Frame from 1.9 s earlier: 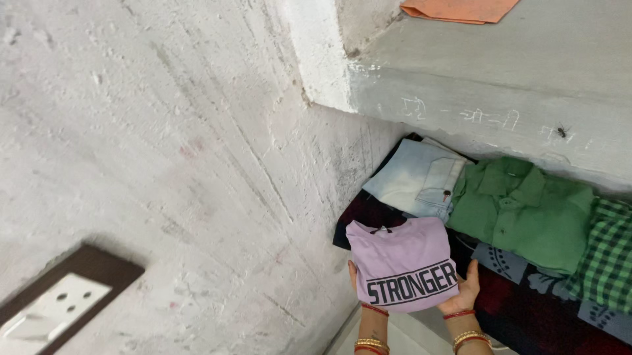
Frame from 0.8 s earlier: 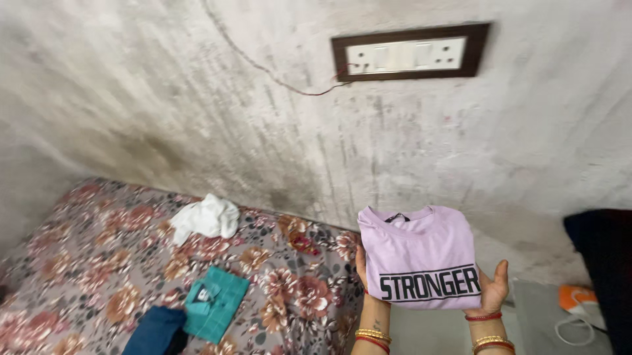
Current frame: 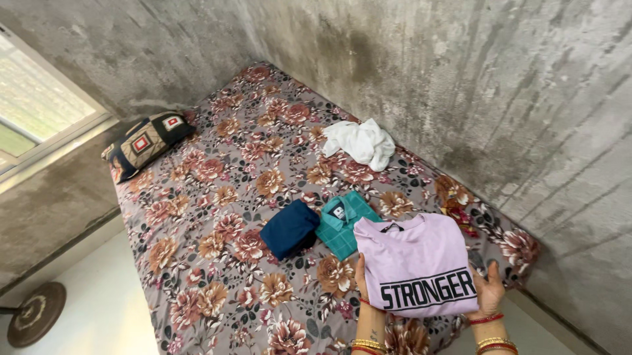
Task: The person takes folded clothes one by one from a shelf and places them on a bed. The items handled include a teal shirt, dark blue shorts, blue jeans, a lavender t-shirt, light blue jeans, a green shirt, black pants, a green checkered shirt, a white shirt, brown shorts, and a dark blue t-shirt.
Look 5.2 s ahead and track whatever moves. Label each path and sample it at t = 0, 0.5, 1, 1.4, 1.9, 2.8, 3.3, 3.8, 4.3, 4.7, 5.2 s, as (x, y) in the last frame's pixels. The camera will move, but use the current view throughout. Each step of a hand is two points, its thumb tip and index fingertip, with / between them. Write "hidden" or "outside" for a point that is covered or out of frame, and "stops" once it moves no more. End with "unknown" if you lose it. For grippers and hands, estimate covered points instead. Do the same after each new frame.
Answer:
lavender STRONGER t-shirt: (416, 264) (377, 245) (358, 239) (359, 245) (351, 232) (345, 214) stops
left hand: (361, 255)/(377, 242) (353, 254)/(355, 245) (344, 252)/(337, 243) (346, 256)/(334, 250) (351, 250)/(330, 246) (373, 227)/(355, 210) (429, 233)/(413, 208) (606, 287)/(592, 249) outside outside outside
right hand: (495, 263)/(452, 257) (415, 227)/(401, 227) (377, 232)/(374, 224) (378, 237)/(377, 228) (375, 231)/(380, 219) (397, 227)/(404, 208) (458, 238)/(469, 218) outside outside outside outside

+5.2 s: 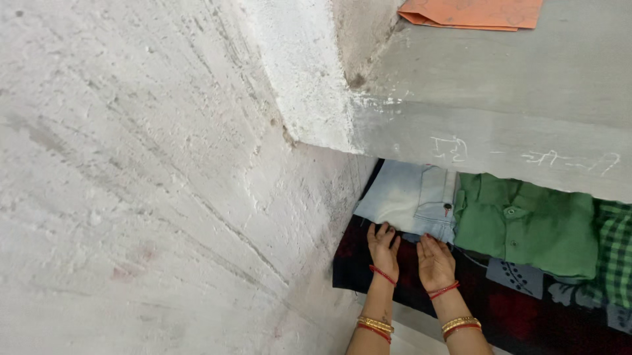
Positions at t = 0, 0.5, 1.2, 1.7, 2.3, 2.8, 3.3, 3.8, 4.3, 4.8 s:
light blue jeans: (410, 195) (411, 195) (409, 249) (397, 280) outside outside outside outside outside outside
left hand: (391, 231)/(374, 222) (390, 232)/(383, 218) (363, 235)/(380, 223) (336, 269)/(350, 253) outside outside outside outside outside outside
right hand: (430, 239)/(433, 233) (440, 208)/(435, 200) (495, 250)/(447, 225) (466, 268)/(423, 237) outside/(352, 340) outside outside outside outside outside

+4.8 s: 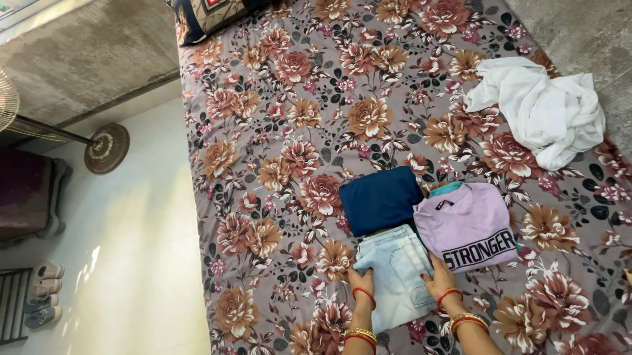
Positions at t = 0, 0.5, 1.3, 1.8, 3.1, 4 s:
light blue jeans: (395, 276) (399, 266) (376, 247) stops
left hand: (372, 264)/(353, 256) (381, 261)/(355, 252) (468, 291)/(451, 259) outside unknown
right hand: (421, 273)/(430, 247) (421, 262)/(432, 238) (515, 322)/(548, 290) outside unknown

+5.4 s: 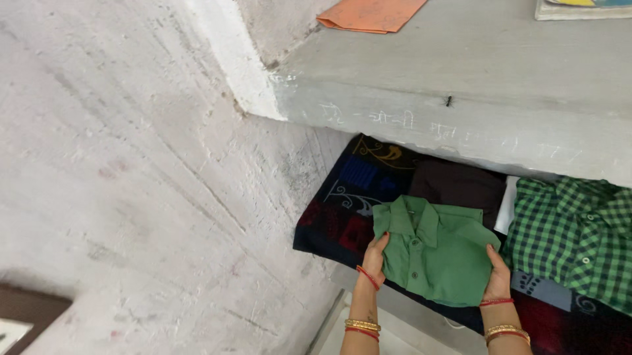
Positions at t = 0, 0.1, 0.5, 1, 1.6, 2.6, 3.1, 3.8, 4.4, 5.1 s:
plain green shirt: (436, 250) (427, 251) (377, 266) outside outside outside outside outside outside outside
left hand: (386, 234)/(394, 228) (375, 237)/(383, 231) (322, 269)/(331, 258) outside outside outside outside outside outside outside
right hand: (490, 246)/(480, 240) (480, 244)/(469, 237) (431, 247)/(412, 236) (305, 310)/(284, 308) outside outside outside outside outside outside

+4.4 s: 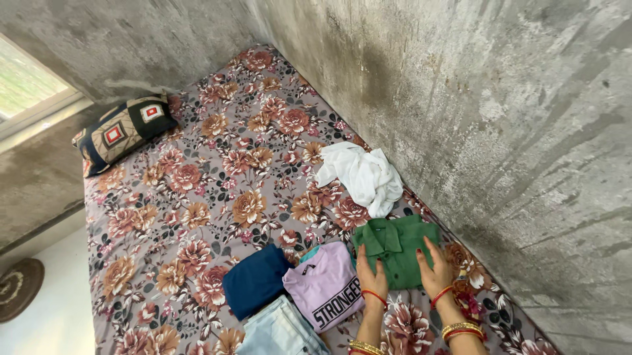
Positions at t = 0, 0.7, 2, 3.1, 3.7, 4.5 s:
left hand: (378, 263)/(361, 245) (408, 293)/(392, 264) outside unknown
right hand: (419, 253)/(426, 238) (460, 307)/(471, 280) outside unknown

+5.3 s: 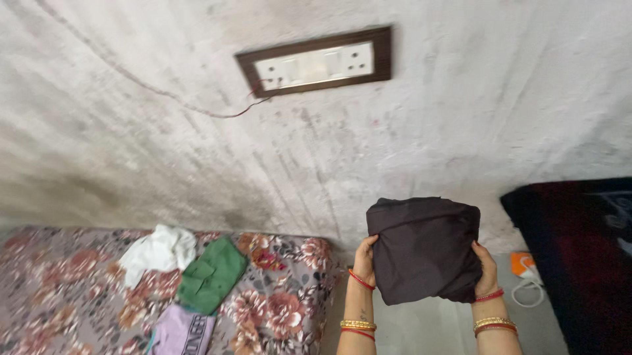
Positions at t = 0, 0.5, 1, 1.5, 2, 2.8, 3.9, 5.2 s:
black folded pants: (425, 249) (294, 272) (231, 311) (217, 304) (227, 286) (222, 278) (196, 273) (196, 273)
left hand: (375, 236)/(390, 234) (252, 277)/(266, 266) (194, 326)/(200, 314) (189, 320)/(192, 315) (207, 301)/(208, 296) (230, 300)/(217, 289) (189, 289)/(170, 284) (273, 267)/(257, 248)
right hand: (476, 243)/(459, 237) (336, 247)/(324, 246) (268, 280)/(262, 282) (240, 280)/(235, 278) (243, 270)/(240, 267) (236, 288)/(231, 272) (196, 274)/(198, 253) (294, 258)/(301, 234)

